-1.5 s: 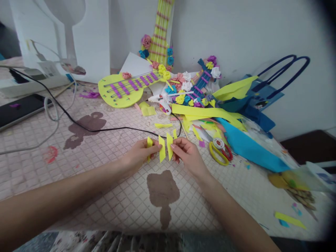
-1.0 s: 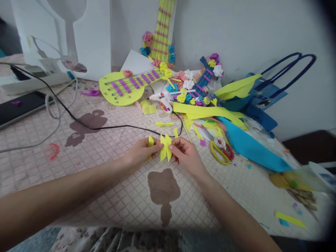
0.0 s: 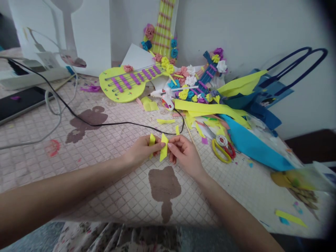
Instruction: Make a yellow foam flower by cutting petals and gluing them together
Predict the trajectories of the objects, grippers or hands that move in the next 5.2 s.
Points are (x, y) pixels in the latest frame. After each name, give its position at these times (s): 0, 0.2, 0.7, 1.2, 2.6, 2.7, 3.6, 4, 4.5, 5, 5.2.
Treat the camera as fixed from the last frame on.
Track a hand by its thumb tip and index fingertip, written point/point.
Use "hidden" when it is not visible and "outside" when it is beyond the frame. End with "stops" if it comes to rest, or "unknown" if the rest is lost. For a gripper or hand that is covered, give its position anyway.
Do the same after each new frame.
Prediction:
bunch of yellow foam petals: (164, 148) (163, 149) (167, 143) (158, 149) (155, 146) (155, 146) (154, 146) stops
small yellow foam piece: (177, 130) (177, 130) (177, 130) (177, 130) (177, 130) (177, 130) (177, 130) (177, 130) (180, 133) (193, 128) (198, 126)
yellow foam sheet with notched edge: (211, 122) (211, 122) (211, 122) (211, 122) (211, 122) (211, 122) (234, 122) (221, 121) (215, 125) stops
left hand: (167, 144)/(162, 149) (168, 146)/(163, 151) (164, 137)/(163, 143) (162, 131)/(171, 145) (167, 143)/(169, 144) (167, 143)/(169, 145) (165, 143)/(167, 145) (165, 143)/(167, 147) stops
right hand: (169, 144)/(170, 145) (168, 144)/(169, 147) (168, 145)/(171, 141) (158, 149)/(164, 146) (227, 126)/(228, 129) (225, 130)/(229, 130) (247, 124)/(245, 126) (222, 124)/(222, 125) (175, 140)/(180, 135) (195, 132)/(192, 128) (199, 130)/(198, 124)

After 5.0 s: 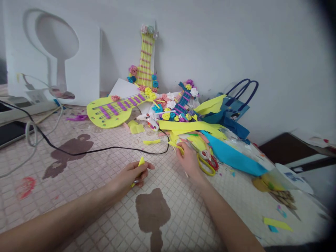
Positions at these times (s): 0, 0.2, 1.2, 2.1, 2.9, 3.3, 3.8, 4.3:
bunch of yellow foam petals: (140, 168) (139, 167) (140, 168) (143, 167) (155, 161) (158, 162) (167, 156) (185, 146)
small yellow foam piece: (176, 146) (181, 144) (184, 145) (148, 169) hidden hidden hidden hidden
left hand: (150, 164)/(152, 170) (151, 163)/(153, 170) (150, 165)/(153, 170) (148, 160)/(153, 153) (158, 165)/(156, 162) (160, 164)/(157, 164) (170, 158)/(164, 157) (183, 147)/(182, 143)
right hand: (179, 149)/(176, 146) (182, 148)/(181, 142) (191, 145)/(188, 146) (148, 173)/(149, 172) (157, 165)/(159, 165) (159, 166)/(161, 164) (171, 154)/(171, 152) (199, 145)/(200, 148)

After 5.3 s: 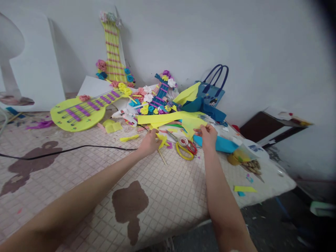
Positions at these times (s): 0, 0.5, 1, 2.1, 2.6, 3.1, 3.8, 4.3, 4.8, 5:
yellow foam sheet with notched edge: (191, 125) (192, 125) (191, 122) (133, 163) (124, 160) (119, 160) (113, 156) (118, 166) (124, 175) (141, 153)
left hand: (160, 141)/(159, 134) (151, 161)/(153, 152) (143, 169)/(143, 171) (127, 154)/(130, 143) (114, 146)/(116, 134) (109, 141)/(110, 133) (108, 137)/(109, 136) (121, 146)/(123, 145) (130, 153)/(130, 149) (129, 152)/(129, 148)
right hand: (201, 124)/(204, 128) (203, 122)/(204, 124) (206, 123)/(205, 124) (149, 160)/(148, 166) (142, 170)/(142, 167) (143, 174)/(141, 172) (148, 156)/(146, 152) (144, 154)/(145, 156) (132, 173)/(131, 157) (148, 150)/(148, 147)

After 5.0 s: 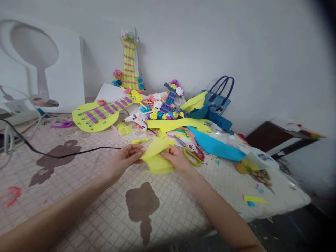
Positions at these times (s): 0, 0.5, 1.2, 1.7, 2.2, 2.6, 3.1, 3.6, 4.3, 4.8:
yellow foam sheet with notched edge: (158, 154) (201, 148) (204, 155) stops
wide yellow foam sheet: (202, 127) (202, 127) (200, 125) (204, 105) (166, 134) (154, 149) (144, 158) (145, 157) (146, 164) (147, 162)
left hand: (144, 153)/(143, 149) (145, 157)/(145, 153) (146, 161)/(145, 159) (147, 161)/(146, 161) (146, 157)/(143, 145) (146, 159)/(142, 162) (145, 156)/(144, 158) (144, 154)/(142, 156) (147, 163)/(148, 155) (144, 165)/(148, 151)
right hand: (161, 152)/(160, 149) (204, 137)/(206, 132) (207, 129)/(206, 129) (218, 106)/(219, 107) (180, 135)/(180, 136) (169, 147)/(166, 142) (159, 156)/(155, 152) (151, 160)/(152, 161) (151, 161)/(152, 161) (150, 163)/(150, 165)

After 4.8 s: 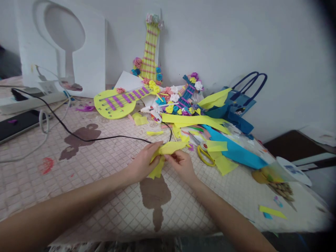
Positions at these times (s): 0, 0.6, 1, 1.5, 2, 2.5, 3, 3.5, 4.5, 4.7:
wide yellow foam sheet: (164, 154) (164, 153) (165, 150) (165, 151) (154, 154) (149, 160) (156, 140) (158, 136) (157, 142) (157, 144)
left hand: (159, 156)/(164, 144) (158, 152)/(166, 140) (165, 157)/(160, 149) (158, 146)/(155, 148) (153, 137)/(148, 139) (151, 143)/(148, 145) (142, 131)/(144, 127) (140, 127)/(138, 117) (140, 131)/(140, 129) (139, 133)/(139, 131)
right hand: (166, 156)/(165, 158) (167, 154)/(167, 156) (168, 154)/(168, 156) (170, 151)/(168, 150) (175, 149)/(172, 142) (174, 150)/(174, 147) (179, 143)/(179, 141) (180, 143)/(183, 136) (181, 143)/(181, 140) (181, 143)/(181, 142)

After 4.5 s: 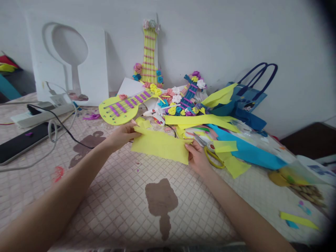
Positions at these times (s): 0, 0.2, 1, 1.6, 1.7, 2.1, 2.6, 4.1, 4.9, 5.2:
wide yellow foam sheet: (161, 146) (161, 148) (159, 146) (168, 145) (165, 152) (158, 154) (156, 152) (152, 146) (149, 144) (149, 143)
red and yellow scissors: (212, 153) (212, 153) (212, 153) (212, 153) (212, 153) (212, 153) (212, 151) (198, 146) (172, 155) (168, 149)
left hand: (142, 136)/(142, 134) (142, 138)/(141, 136) (144, 135)/(143, 131) (154, 138)/(162, 137) (163, 148)/(164, 142) (163, 150)/(161, 144) (163, 151)/(161, 140) (156, 141)/(155, 134) (156, 142)/(151, 133) (153, 140)/(155, 139)
right hand: (185, 145)/(185, 142) (186, 146)/(186, 144) (192, 143)/(183, 142) (177, 150)/(178, 150) (172, 154)/(173, 154) (202, 144)/(202, 146) (216, 148)/(218, 146) (201, 144)/(197, 140) (161, 159)/(167, 155) (156, 153)/(164, 151)

